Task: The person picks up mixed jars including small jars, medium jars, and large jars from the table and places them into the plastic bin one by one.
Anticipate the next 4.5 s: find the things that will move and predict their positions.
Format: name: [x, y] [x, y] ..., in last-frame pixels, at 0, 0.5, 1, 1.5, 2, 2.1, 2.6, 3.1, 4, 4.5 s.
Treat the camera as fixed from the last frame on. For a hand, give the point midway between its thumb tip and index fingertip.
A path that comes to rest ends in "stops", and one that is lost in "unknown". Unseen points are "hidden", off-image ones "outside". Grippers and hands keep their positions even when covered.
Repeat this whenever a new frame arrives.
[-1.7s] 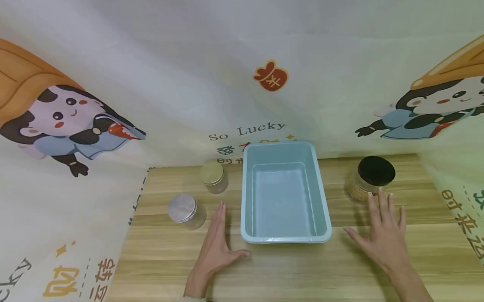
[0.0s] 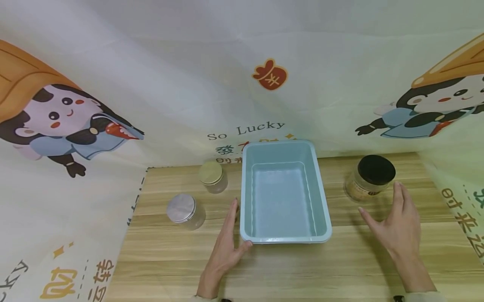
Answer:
right hand: [364, 192] [363, 190] [362, 188] [361, 185] [360, 181] [359, 181] [359, 177] [359, 174] [358, 169] [356, 171]

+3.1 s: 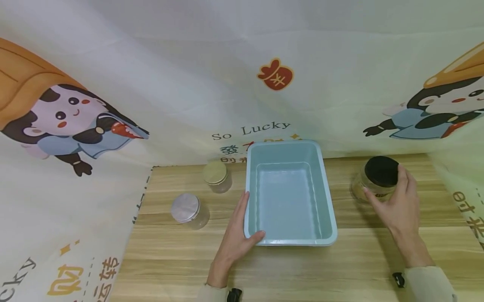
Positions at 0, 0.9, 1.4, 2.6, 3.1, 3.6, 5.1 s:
right hand: [366, 175] [365, 171] [363, 172] [364, 171] [365, 170] [365, 169] [355, 168]

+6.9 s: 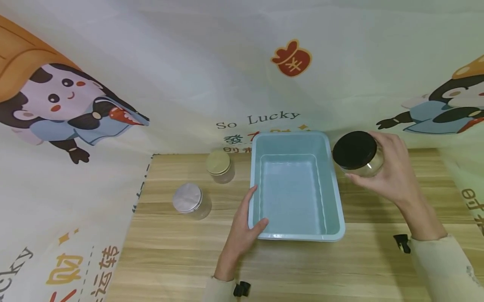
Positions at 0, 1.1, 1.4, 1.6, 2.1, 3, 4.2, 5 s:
large clear jar with black lid: [361, 156] [350, 150] [346, 148] [343, 148] [337, 147] [324, 148] [306, 148] [297, 150]
right hand: [343, 154] [331, 148] [327, 146] [324, 146] [317, 147] [304, 147] [286, 148] [276, 152]

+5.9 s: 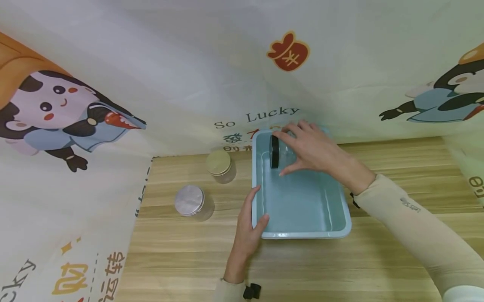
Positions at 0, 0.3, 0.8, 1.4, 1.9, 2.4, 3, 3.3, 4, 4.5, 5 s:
large clear jar with black lid: [295, 152] [299, 154] [303, 158] [309, 160] [306, 161] [305, 161] [303, 161] [303, 162] [309, 188] stops

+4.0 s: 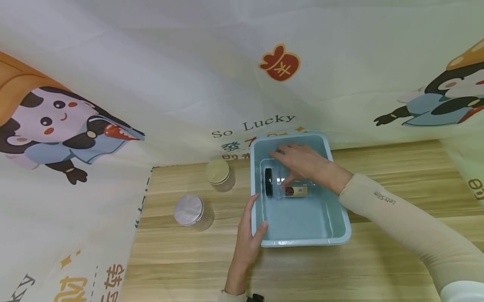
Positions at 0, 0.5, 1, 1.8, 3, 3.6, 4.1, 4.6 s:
left hand: [256, 202] [256, 202] [254, 202] [241, 202] [230, 201] [222, 201] [216, 203] [212, 206]
right hand: [268, 170] [268, 170] [269, 170] [271, 170] [279, 171] [283, 171] [287, 172] [290, 172]

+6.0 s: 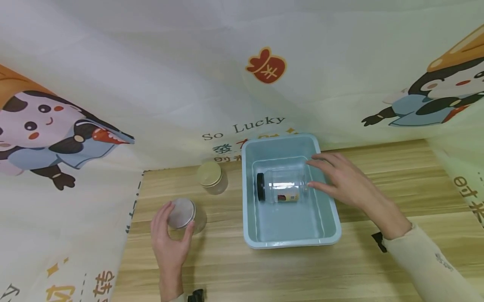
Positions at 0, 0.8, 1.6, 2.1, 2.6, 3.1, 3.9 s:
right hand: [298, 173] [306, 178] [312, 183] stops

